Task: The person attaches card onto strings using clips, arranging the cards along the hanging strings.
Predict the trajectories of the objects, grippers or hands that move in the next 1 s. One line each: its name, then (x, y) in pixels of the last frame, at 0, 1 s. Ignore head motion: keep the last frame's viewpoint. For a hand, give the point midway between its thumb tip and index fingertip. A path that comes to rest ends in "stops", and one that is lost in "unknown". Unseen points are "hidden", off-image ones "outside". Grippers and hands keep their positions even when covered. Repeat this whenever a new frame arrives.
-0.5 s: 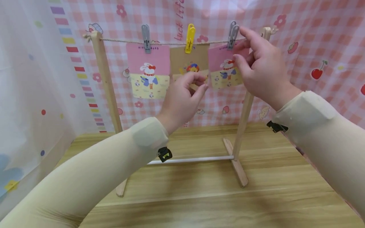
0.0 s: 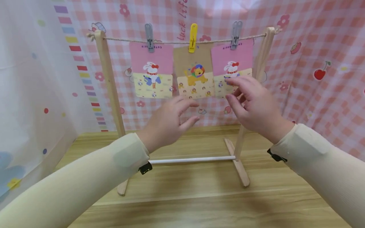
left hand: (198, 112) (182, 142)
right hand: (223, 90) (200, 135)

